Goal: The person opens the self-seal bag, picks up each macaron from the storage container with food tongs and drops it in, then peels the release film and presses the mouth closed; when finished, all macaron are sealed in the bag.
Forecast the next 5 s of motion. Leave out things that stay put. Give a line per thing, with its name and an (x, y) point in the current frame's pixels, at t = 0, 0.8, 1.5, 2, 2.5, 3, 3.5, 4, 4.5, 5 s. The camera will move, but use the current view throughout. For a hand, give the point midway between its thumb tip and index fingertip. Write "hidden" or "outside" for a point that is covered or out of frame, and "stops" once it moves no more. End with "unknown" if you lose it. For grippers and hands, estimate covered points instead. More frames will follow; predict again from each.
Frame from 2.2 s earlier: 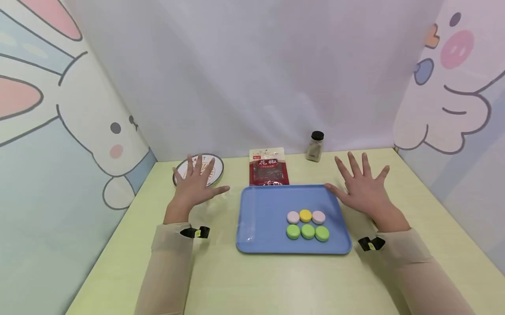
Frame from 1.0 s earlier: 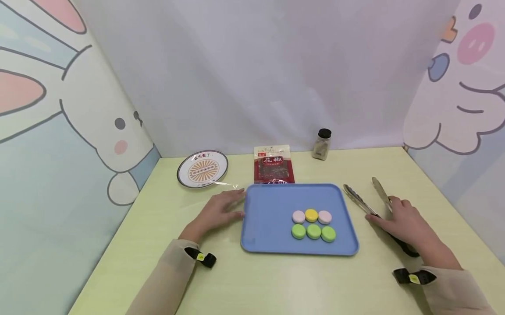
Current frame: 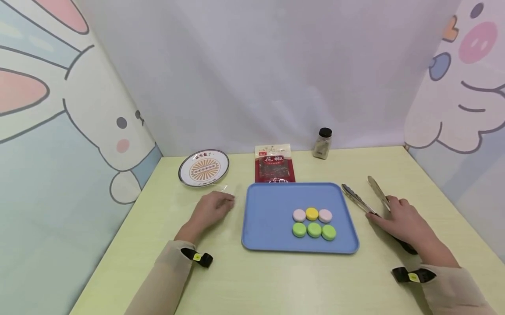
clear plastic self-seal bag: (205, 213) (200, 214) (208, 214) (220, 211) (223, 210) (206, 209) (210, 207) (241, 208) (249, 206) (253, 201)
metal tongs with black handle: (378, 214) (372, 201) (363, 200) (363, 201) (362, 202) (363, 203) (350, 192) (288, 186) (292, 191) (302, 194)
left hand: (233, 205) (226, 202) (231, 198) (232, 202) (233, 203) (226, 197) (229, 190) (249, 190) (252, 191) (247, 186)
right hand: (383, 209) (377, 201) (369, 205) (368, 206) (367, 207) (368, 207) (351, 201) (293, 195) (297, 200) (308, 208)

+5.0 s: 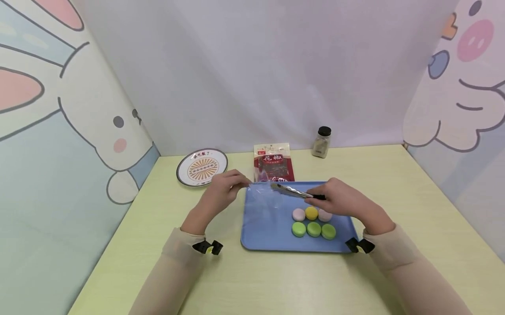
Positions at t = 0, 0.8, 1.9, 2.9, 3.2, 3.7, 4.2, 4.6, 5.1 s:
metal tongs with black handle: (302, 193) (324, 207) (285, 194) (328, 219) (323, 223) (321, 205) (310, 193) (280, 195) (276, 193)
pink macaron: (298, 214) (298, 210) (253, 204) stops
green macaron: (298, 228) (298, 228) (298, 228) (298, 228) (297, 228) (292, 205) (282, 191) (255, 195) (249, 194)
right hand: (308, 207) (332, 213) (299, 198) (338, 225) (340, 228) (333, 215) (320, 204) (290, 202) (283, 200)

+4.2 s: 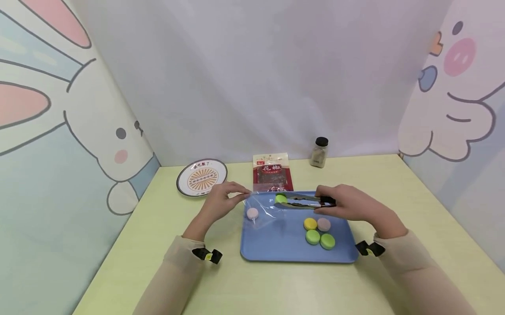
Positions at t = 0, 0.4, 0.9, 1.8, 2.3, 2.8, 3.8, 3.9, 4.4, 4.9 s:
metal tongs with black handle: (309, 201) (279, 203) (276, 201) (275, 203) (285, 201) (297, 197) (336, 213) (335, 215) (336, 207) (334, 205)
green macaron: (281, 199) (255, 203) (249, 202) (247, 222) stops
yellow macaron: (310, 224) (310, 224) (310, 224) (310, 224) (310, 224) (310, 224) (310, 224) (311, 222) (311, 213) (310, 210)
right hand: (319, 211) (289, 209) (282, 208) (281, 208) (296, 208) (307, 205) (345, 219) (346, 220) (347, 219) (345, 216)

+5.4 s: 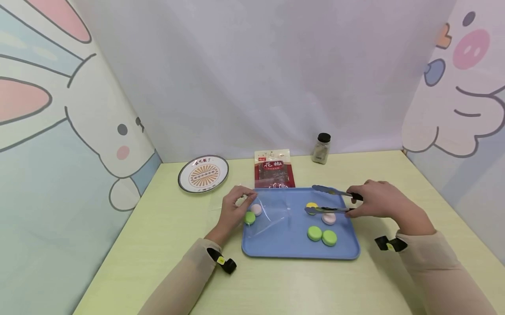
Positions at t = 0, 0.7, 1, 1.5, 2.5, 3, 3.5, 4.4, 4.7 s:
metal tongs with black handle: (339, 201) (338, 206) (339, 206) (335, 202) (272, 193) (271, 197) (272, 198) (332, 204) (358, 216)
yellow macaron: (312, 208) (312, 208) (312, 207) (307, 200) hidden hidden hidden (252, 200) (252, 200)
right hand: (350, 212) (345, 212) (349, 214) (349, 214) (279, 204) (278, 209) (279, 209) (344, 220) (370, 229)

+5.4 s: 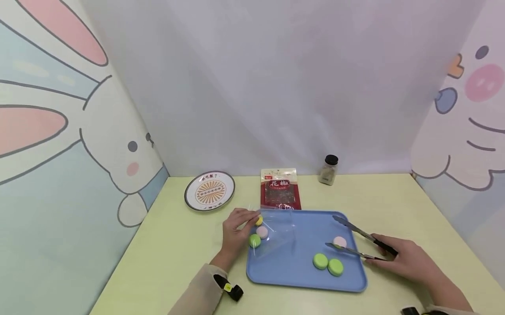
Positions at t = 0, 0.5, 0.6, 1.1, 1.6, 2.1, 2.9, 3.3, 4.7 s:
metal tongs with black handle: (365, 244) (363, 240) (363, 241) (363, 240) (362, 240) (369, 245) (356, 244) (351, 239) (338, 223)
pink macaron: (339, 242) (339, 242) (339, 242) (339, 242) (339, 242) (339, 242) (326, 230) (320, 223) (271, 224)
right hand: (373, 255) (371, 251) (370, 252) (370, 252) (370, 252) (380, 258) (369, 261) (361, 257) (347, 234)

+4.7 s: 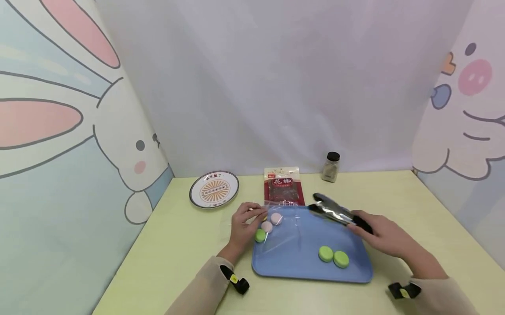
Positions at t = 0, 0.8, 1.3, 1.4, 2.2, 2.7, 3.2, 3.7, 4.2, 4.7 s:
metal tongs with black handle: (342, 214) (367, 231) (367, 230) (367, 230) (370, 230) (366, 241) (358, 245) (362, 234) stops
green macaron: (326, 254) (326, 254) (326, 254) (326, 254) (326, 254) (326, 254) (325, 248) (334, 225) (336, 222) (333, 221)
right hand: (352, 225) (378, 241) (379, 240) (379, 240) (383, 240) (374, 252) (366, 251) (372, 243) (378, 251) (377, 252)

